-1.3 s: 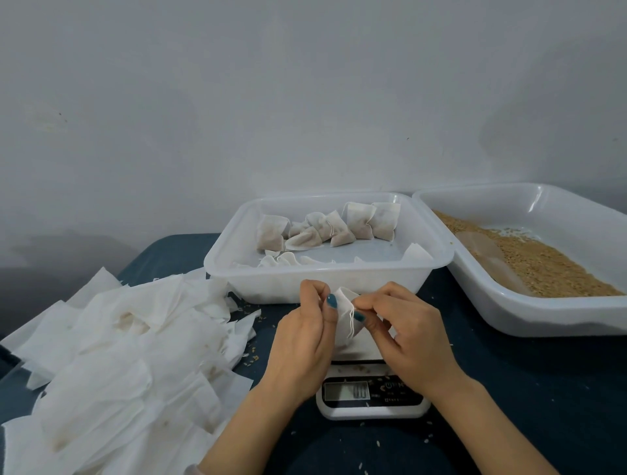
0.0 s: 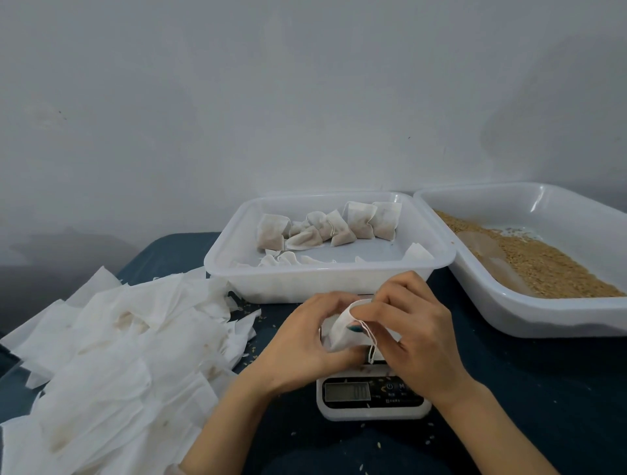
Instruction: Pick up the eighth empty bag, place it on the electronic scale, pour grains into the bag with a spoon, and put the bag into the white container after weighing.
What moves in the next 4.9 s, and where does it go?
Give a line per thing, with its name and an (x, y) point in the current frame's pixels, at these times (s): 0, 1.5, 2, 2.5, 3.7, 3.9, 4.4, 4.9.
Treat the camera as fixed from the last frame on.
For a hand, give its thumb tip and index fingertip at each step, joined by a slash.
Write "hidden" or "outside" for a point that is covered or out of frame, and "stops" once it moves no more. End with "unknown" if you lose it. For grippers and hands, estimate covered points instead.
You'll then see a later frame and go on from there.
white drawstring filter bag: (348, 328) (341, 321) (342, 322) (341, 322) (314, 298) (312, 298) (319, 307) (329, 317)
clear plastic scoop: (492, 258) (493, 255) (502, 244) (499, 255) (434, 222) (399, 250) (383, 272) (383, 277)
left hand: (363, 351)/(372, 307) (347, 337)/(341, 325) (347, 340)/(341, 328) (346, 339)/(338, 326) (330, 317)/(326, 298) (325, 319)/(321, 303) (335, 320)/(325, 297) (353, 331)/(338, 307)
right hand: (358, 306)/(353, 306) (494, 257)/(515, 280) (520, 264)/(541, 250) (504, 259)/(514, 276) (487, 236)/(469, 222) (451, 246)/(435, 230) (434, 256)/(412, 240) (436, 256)/(411, 238)

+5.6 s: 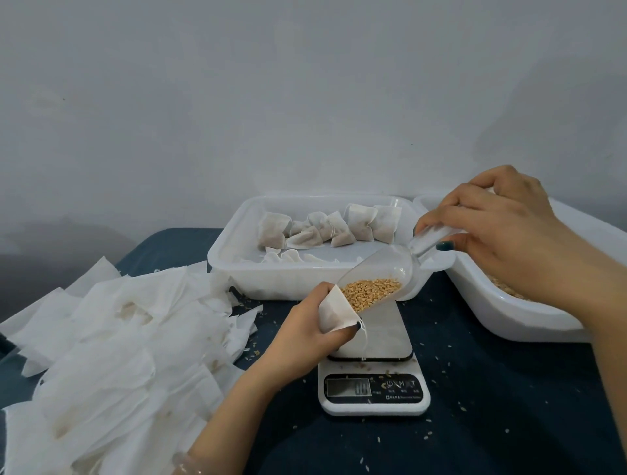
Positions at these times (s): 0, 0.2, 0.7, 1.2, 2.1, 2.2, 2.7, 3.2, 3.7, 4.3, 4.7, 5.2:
white drawstring filter bag: (336, 311) (335, 310) (332, 306) (313, 293) (312, 293) (314, 293) (330, 300) (343, 309) (356, 326) stops
clear plastic scoop: (392, 270) (391, 268) (393, 263) (384, 273) (487, 268) (485, 268) (498, 266) stops
left hand: (358, 324)/(346, 304) (356, 320)/(345, 302) (355, 316)/(342, 302) (339, 300)/(338, 283) (333, 302)/(331, 289) (336, 303)/(332, 290) (343, 314)/(334, 293) (340, 283)/(338, 267) (346, 294)/(342, 296) (330, 293)/(333, 280) (323, 294)/(326, 280) (328, 300)/(329, 282)
right hand: (443, 244)/(423, 224) (443, 241)/(424, 222) (452, 235)/(431, 220) (446, 269)/(425, 251) (511, 285)/(502, 291) (511, 286)/(507, 298) (316, 305)/(340, 297) (347, 278)/(342, 276) (369, 291)/(367, 283) (382, 294)/(379, 284) (383, 295)/(382, 288) (384, 296)/(383, 290)

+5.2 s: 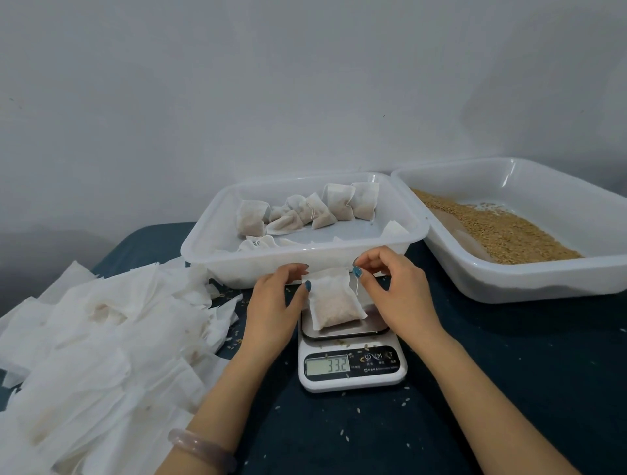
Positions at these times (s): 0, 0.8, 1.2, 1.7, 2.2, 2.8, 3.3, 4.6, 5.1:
white drawstring filter bag: (334, 301) (333, 302) (335, 293) (347, 293) (349, 297) (465, 196) (474, 233) (397, 247) (341, 286)
left hand: (304, 282)/(304, 264) (324, 278)/(325, 276) (341, 267)/(334, 271) (345, 261)/(341, 263) (350, 252)/(335, 266) (302, 254)/(312, 253) (289, 254)/(304, 251) (356, 291)/(348, 261) (319, 259)/(316, 270)
right hand: (358, 272)/(356, 267) (341, 283)/(352, 254) (311, 324)/(341, 231) (324, 301)/(328, 271) (323, 304)/(319, 284) (448, 202)/(459, 206) (479, 242)/(491, 242) (361, 256)/(388, 233) (325, 312)/(341, 269)

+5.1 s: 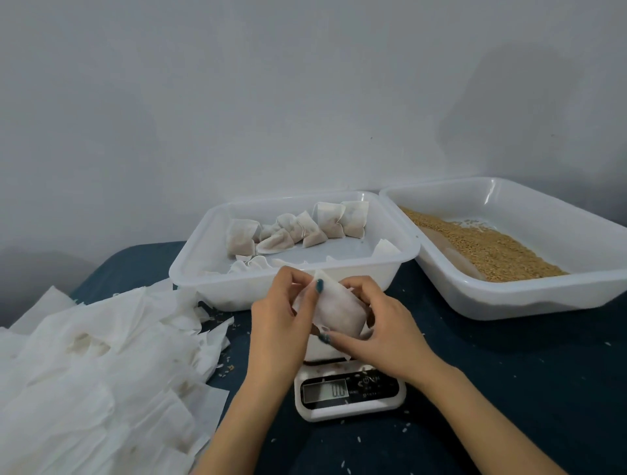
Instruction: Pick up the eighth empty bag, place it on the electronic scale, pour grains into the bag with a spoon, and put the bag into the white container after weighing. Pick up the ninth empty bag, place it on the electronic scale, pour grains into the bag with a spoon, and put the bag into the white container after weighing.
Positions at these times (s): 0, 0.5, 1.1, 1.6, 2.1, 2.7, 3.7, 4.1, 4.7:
white drawstring filter bag: (338, 308) (316, 325) (314, 325) (322, 309) (219, 238) hidden hidden hidden hidden
white drawstring filter bag: hidden hidden hidden hidden hidden hidden (284, 305) (325, 305) (320, 310)
left hand: (315, 281)/(312, 292) (290, 292)/(287, 292) (279, 292)/(276, 299) (316, 290)/(314, 288) (221, 225)/(222, 226) (220, 269)/(201, 290) (275, 298)/(283, 267) (318, 292)/(311, 272) (326, 300)/(332, 290)
right hand: (323, 336)/(337, 290) (366, 295)/(362, 301) (369, 294)/(372, 306) (367, 293)/(370, 306) (364, 295)/(369, 310) (361, 299)/(366, 312) (348, 306)/(350, 312) (344, 300)/(339, 304) (343, 304)/(341, 311)

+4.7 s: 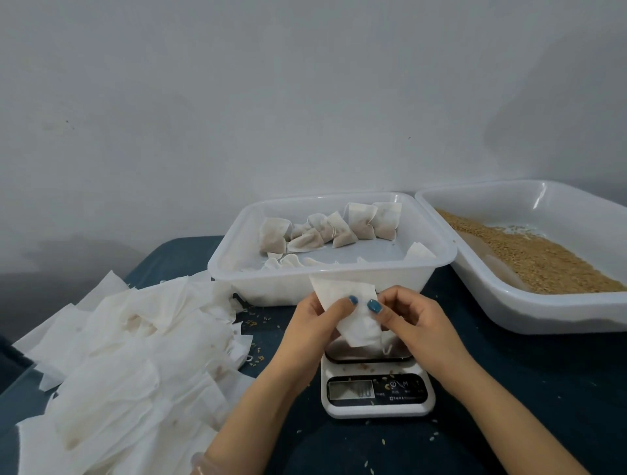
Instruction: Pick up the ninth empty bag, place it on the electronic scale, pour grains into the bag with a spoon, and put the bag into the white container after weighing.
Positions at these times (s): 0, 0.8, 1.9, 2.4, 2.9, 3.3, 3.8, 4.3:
white drawstring filter bag: (350, 309) (356, 317) (354, 311) (350, 315) (350, 328) (346, 333) (347, 328) (345, 328)
left hand: (355, 300)/(362, 290) (364, 306)/(365, 295) (352, 293)/(350, 293) (349, 295)/(344, 287) (365, 348)/(358, 298) (360, 344)/(350, 321) (366, 349)/(358, 320) (363, 347)/(350, 325)
right hand: (373, 305)/(370, 312) (371, 311)/(381, 307) (375, 314)/(373, 307) (360, 328)/(357, 308) (362, 342)/(354, 316) (364, 320)/(357, 329) (357, 333)/(358, 329) (359, 327)/(362, 315)

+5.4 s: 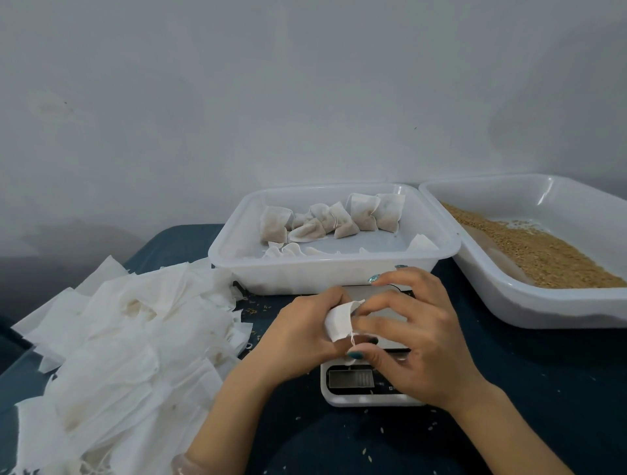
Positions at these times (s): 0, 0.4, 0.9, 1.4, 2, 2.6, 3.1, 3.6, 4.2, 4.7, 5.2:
white drawstring filter bag: (341, 321) (339, 313) (337, 317) (340, 322) (336, 318) (338, 314) (319, 299) (315, 300) (326, 320) (323, 316) (318, 317)
clear plastic scoop: (495, 253) (495, 253) (498, 250) (496, 250) (518, 241) (508, 224) (448, 217) (409, 292) (396, 290) (390, 281) (387, 278)
left hand: (364, 346)/(351, 324) (367, 329)/(339, 311) (363, 330)/(337, 315) (365, 337)/(340, 320) (363, 332)/(338, 317) (363, 328)/(341, 312) (345, 307)/(330, 297) (333, 314)/(321, 295) (353, 334)/(335, 317) (356, 331)/(346, 313) (355, 322)/(340, 311)
right hand: (352, 331)/(353, 323) (429, 270)/(421, 251) (505, 263)/(513, 258) (493, 257)/(526, 282) (522, 252)/(514, 240) (514, 239)/(510, 246) (511, 234)/(495, 229) (487, 281)/(460, 271) (453, 257)/(433, 254) (454, 237)/(431, 242) (461, 234)/(435, 238)

